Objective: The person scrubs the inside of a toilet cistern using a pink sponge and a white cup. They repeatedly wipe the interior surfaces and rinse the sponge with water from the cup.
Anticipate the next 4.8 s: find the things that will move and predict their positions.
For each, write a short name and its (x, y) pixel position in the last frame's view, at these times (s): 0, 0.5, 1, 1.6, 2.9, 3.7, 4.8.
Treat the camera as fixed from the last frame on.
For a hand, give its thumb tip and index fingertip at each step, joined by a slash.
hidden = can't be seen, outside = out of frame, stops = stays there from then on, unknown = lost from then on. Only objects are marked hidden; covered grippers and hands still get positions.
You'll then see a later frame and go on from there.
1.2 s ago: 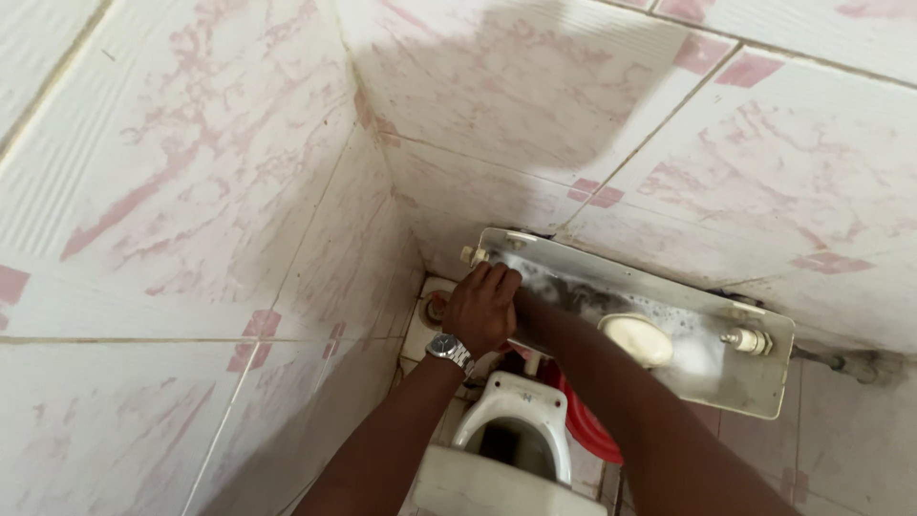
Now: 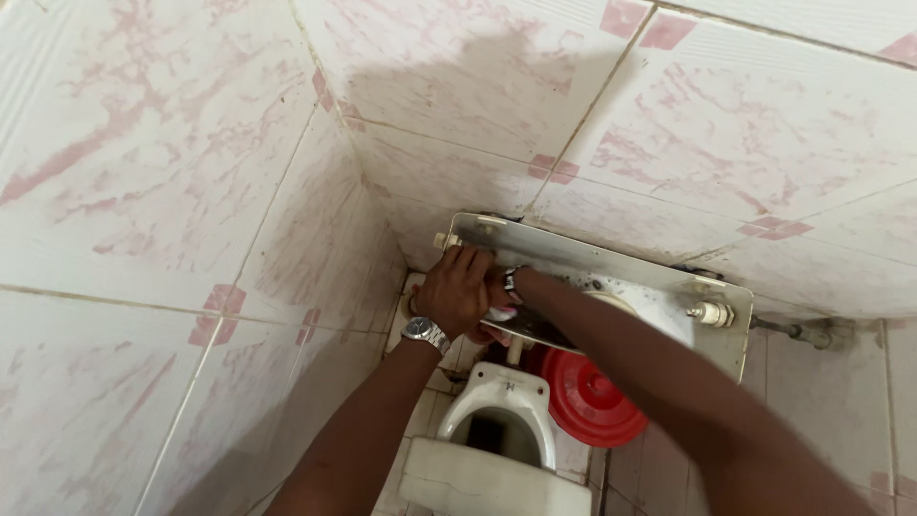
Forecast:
pink scrub brush: (500, 312) (498, 315) (497, 318) (631, 293) hidden hidden (630, 327)
left hand: (478, 281)/(487, 259) (477, 280)/(485, 259) (478, 288)/(490, 261) (492, 302)/(498, 296) (516, 312)/(502, 300) (569, 359)/(525, 342) (601, 404)/(590, 379)
right hand: (482, 317)/(473, 292) (481, 328)/(472, 303) (476, 319)/(465, 291) (630, 313)/(640, 274) (622, 377)/(628, 374) (619, 369)/(621, 357) (619, 363)/(646, 343)

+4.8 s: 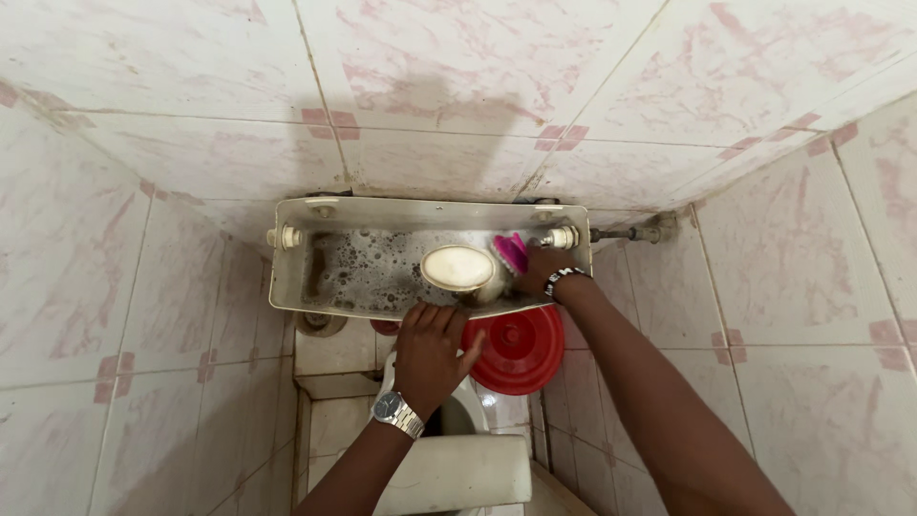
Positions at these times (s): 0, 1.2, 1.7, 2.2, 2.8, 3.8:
pink scrub brush: (510, 254) (492, 294) (484, 298) (509, 279) (512, 261) (508, 241)
left hand: (480, 333)/(465, 314) (485, 334)/(466, 311) (485, 335)/(466, 313) (487, 333)/(469, 311) (444, 290)/(419, 282) (375, 261)/(360, 273)
right hand: (508, 290)/(530, 264) (495, 305)/(506, 286) (481, 308)/(515, 285) (503, 276)/(532, 271) (501, 282)/(519, 276) (501, 283)/(512, 257)

